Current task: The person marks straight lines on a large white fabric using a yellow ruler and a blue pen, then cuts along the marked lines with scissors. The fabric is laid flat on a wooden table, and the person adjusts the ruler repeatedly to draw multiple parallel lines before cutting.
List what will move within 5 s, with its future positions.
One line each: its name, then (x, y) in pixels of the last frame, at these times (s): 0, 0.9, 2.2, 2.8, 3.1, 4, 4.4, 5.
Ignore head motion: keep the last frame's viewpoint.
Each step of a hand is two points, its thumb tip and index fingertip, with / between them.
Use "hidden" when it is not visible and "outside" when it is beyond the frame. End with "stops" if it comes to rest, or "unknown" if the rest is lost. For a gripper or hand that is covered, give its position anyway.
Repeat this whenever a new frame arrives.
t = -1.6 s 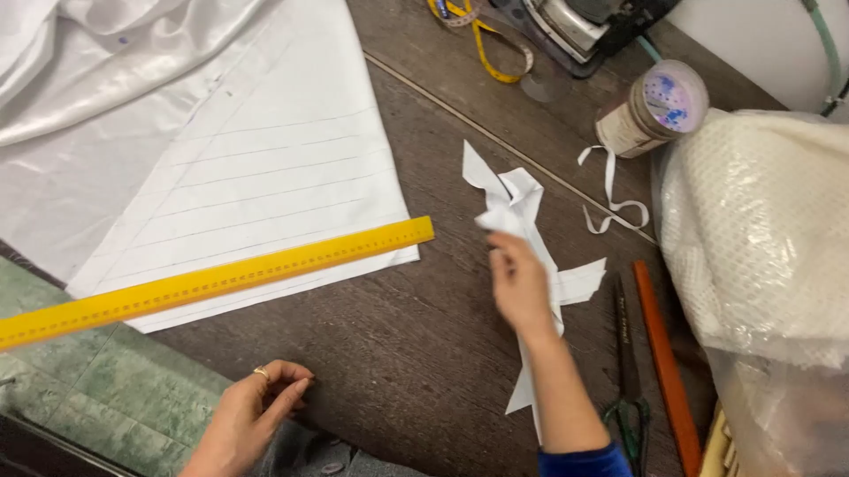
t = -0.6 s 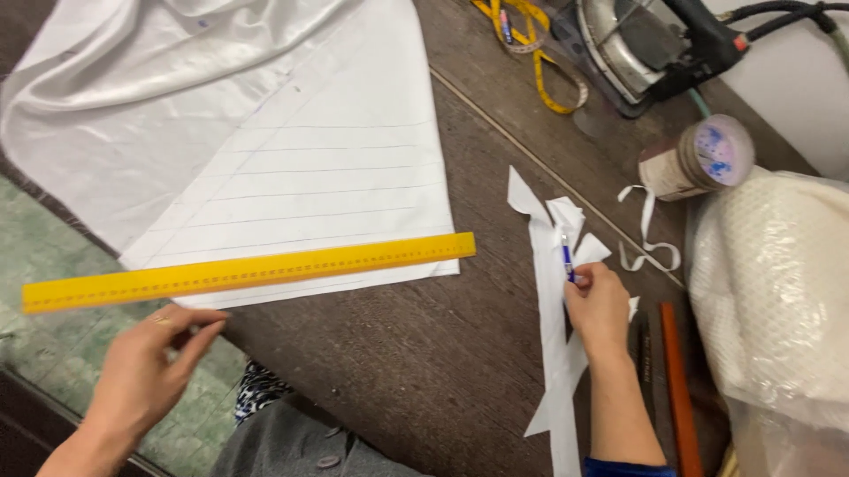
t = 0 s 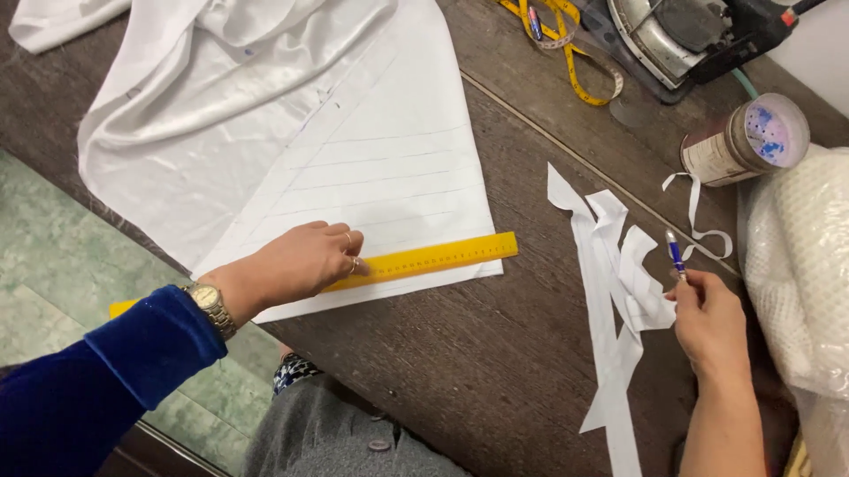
yellow ruler: (332, 276) (327, 283) (344, 283) (342, 281) (341, 282) (340, 281) (348, 281) (349, 282)
blue pen: (679, 265) (358, 339) (298, 350) (287, 345) (277, 341) stops
left hand: (354, 272)/(363, 271) (307, 286)/(339, 277) (267, 290)/(353, 282) (264, 295)/(349, 285) (264, 295)/(349, 284) (265, 291)/(342, 285) (292, 288)/(332, 284) (307, 271)/(356, 286)
right hand: (685, 287)/(677, 279) (365, 352)/(357, 334) (311, 366)/(307, 349) (301, 358)/(294, 342) (293, 355)/(284, 338) (285, 353)/(278, 336) (284, 356)/(275, 334) (289, 352)/(282, 334)

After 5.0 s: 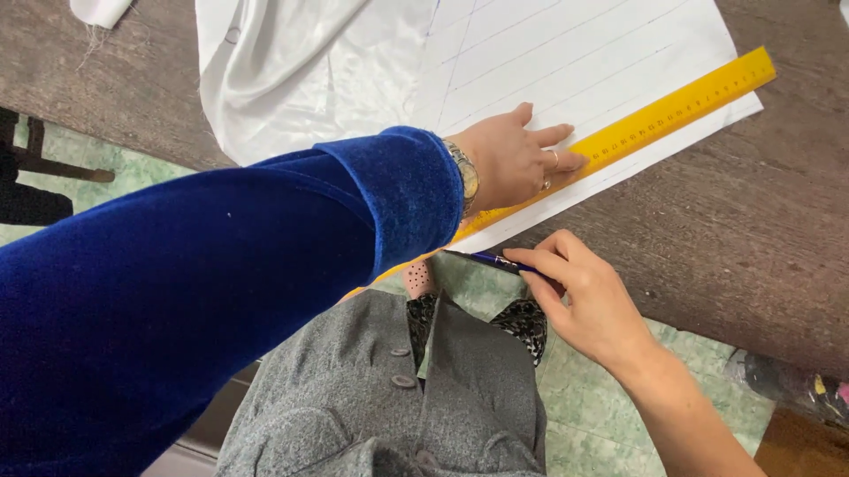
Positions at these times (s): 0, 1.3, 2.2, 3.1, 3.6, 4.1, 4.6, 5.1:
blue pen: (504, 264) (502, 264) (504, 263) (505, 265) (513, 262) (524, 258) (540, 252) (540, 252)
right hand: (530, 273)/(511, 256) (530, 272)/(510, 259) (528, 273)/(510, 258) (519, 274)/(504, 262) (522, 270)/(509, 258) (534, 266)/(520, 254) (553, 256)/(532, 245) (553, 255)/(534, 242)

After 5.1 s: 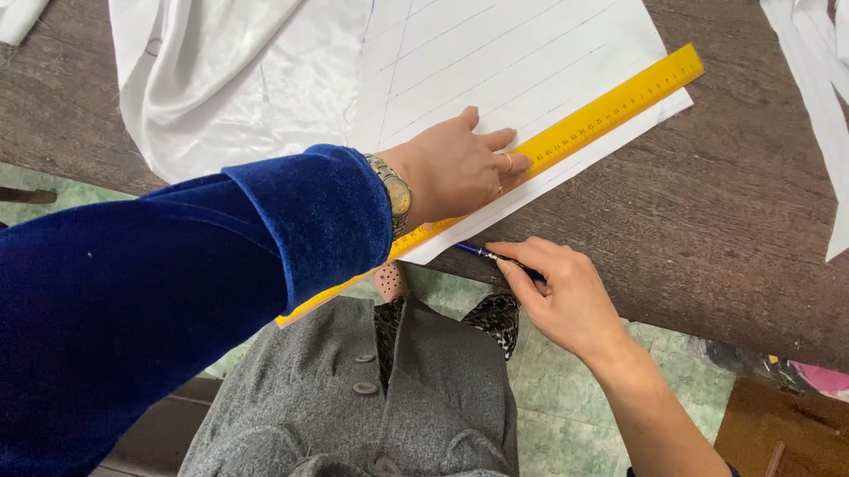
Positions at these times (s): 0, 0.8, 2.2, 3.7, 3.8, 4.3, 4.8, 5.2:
yellow ruler: (501, 180) (501, 181) (487, 185) (485, 191) (485, 192) (486, 190) (482, 192) (480, 195)
blue pen: (491, 256) (501, 253) (538, 232) (567, 218) (566, 216) (575, 210) (584, 205) (612, 191)
left hand: (457, 184)/(495, 181) (452, 192)/(486, 185) (465, 197)/(489, 182) (484, 186)/(487, 177) (483, 185)/(499, 172) (487, 170)/(521, 160) (485, 166)/(514, 162) (486, 175)/(518, 163)
right hand: (503, 259)/(484, 247) (512, 255)/(493, 243) (553, 235)/(533, 220) (579, 223)/(561, 207) (578, 221)/(561, 206) (585, 216)/(568, 201) (596, 210)/(579, 193) (622, 194)/(607, 177)

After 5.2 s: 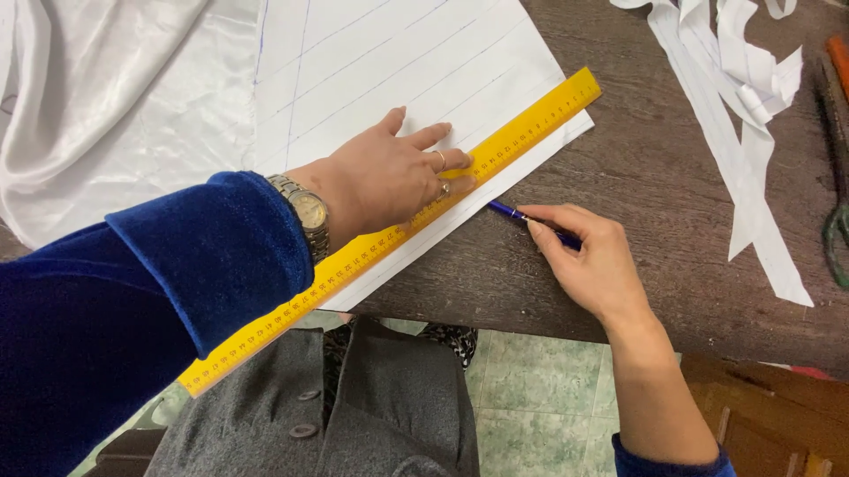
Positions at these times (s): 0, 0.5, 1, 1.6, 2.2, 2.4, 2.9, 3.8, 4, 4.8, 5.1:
yellow ruler: (399, 231) (394, 232) (397, 233) (395, 232) (393, 232) (392, 230) (392, 234) (390, 234) (389, 233) (417, 219) (419, 216)
blue pen: (525, 219) (526, 219) (531, 213) (535, 210) (553, 196) (548, 199) (561, 189) (568, 182) (587, 172) (578, 177) (595, 163)
left hand: (402, 211)/(435, 195) (425, 209)/(446, 188) (419, 201)/(481, 172) (417, 202)/(473, 172) (435, 192)/(467, 170) (444, 193)/(468, 173) (441, 182)/(485, 155) (438, 189)/(487, 157) (439, 190)/(492, 156) (463, 163)/(518, 141) (458, 160)/(527, 138)
right hand: (534, 221)/(520, 205) (533, 223)/(521, 207) (538, 220)/(525, 203) (543, 217)/(529, 201) (564, 200)/(551, 184) (557, 203)/(542, 187) (570, 191)/(556, 175) (576, 183)/(564, 167) (594, 171)/(584, 158) (586, 176)/(573, 163) (601, 162)/(590, 151)

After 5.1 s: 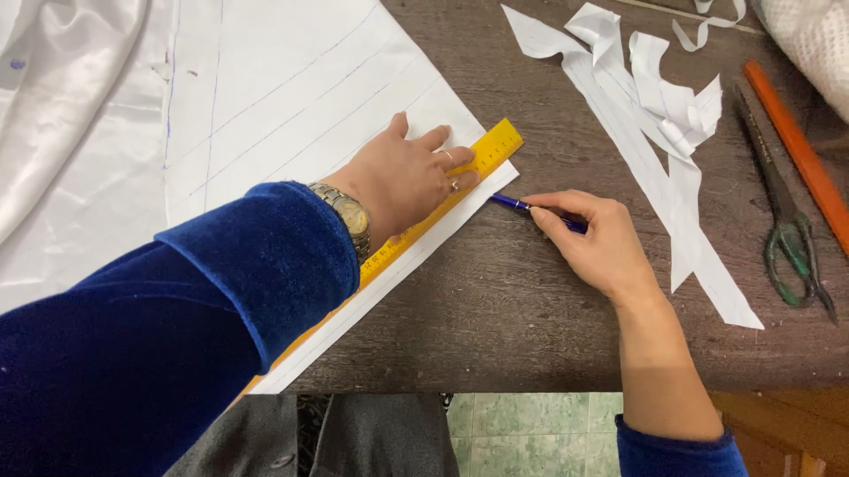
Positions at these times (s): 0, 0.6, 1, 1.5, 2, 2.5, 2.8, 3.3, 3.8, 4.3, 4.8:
yellow ruler: (361, 274) (361, 274) (363, 273) (360, 274) (375, 266) (380, 263) (396, 255) (360, 284) (339, 290) (313, 317) (318, 309)
blue pen: (529, 208) (539, 200) (547, 194) (545, 198) (553, 192) (561, 184) (572, 183) (573, 138) (549, 102) (537, 121) (532, 118)
left hand: (395, 215)/(462, 187) (390, 214)/(459, 186) (401, 203)/(451, 185) (410, 203)/(437, 187) (418, 192)/(450, 180) (423, 191)/(465, 181) (429, 185)/(467, 175) (439, 185)/(466, 171) (246, 397)/(202, 363) (261, 424)/(207, 398) (246, 421)/(183, 395)
right hand: (534, 207)/(524, 196) (543, 200)/(534, 187) (549, 196)/(540, 184) (548, 198)/(539, 186) (556, 192)/(545, 180) (561, 185)/(553, 173) (577, 186)/(568, 176) (580, 150)/(576, 142) (538, 115)/(537, 121) (528, 129)/(535, 136) (521, 129)/(531, 128)

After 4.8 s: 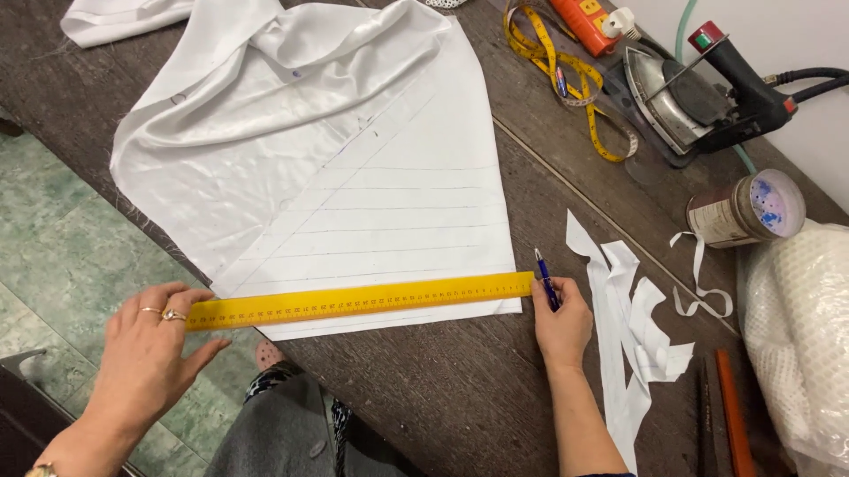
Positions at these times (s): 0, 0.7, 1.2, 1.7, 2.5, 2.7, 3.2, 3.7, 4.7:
yellow ruler: (332, 303) (340, 303) (331, 293) (329, 283) (331, 273) (330, 270) (320, 285) (334, 276) (225, 217)
blue pen: (547, 281) (548, 273) (566, 256) (553, 256) (557, 249) (558, 246) (554, 257) (571, 243) (522, 234)
left hand: (224, 344)/(207, 295) (225, 336)/(203, 298) (205, 328)/(193, 290) (226, 316)/(210, 278) (230, 302)/(216, 265) (230, 300)/(216, 263) (229, 316)/(218, 275) (221, 312)/(210, 272) (364, 229)/(363, 210)
right hand: (537, 282)/(543, 287) (537, 282)/(539, 286) (549, 267)/(550, 274) (534, 265)/(539, 269) (539, 260)/(544, 263) (541, 257)/(545, 260) (536, 268)/(540, 273) (549, 253)/(557, 258) (487, 229)/(491, 218)

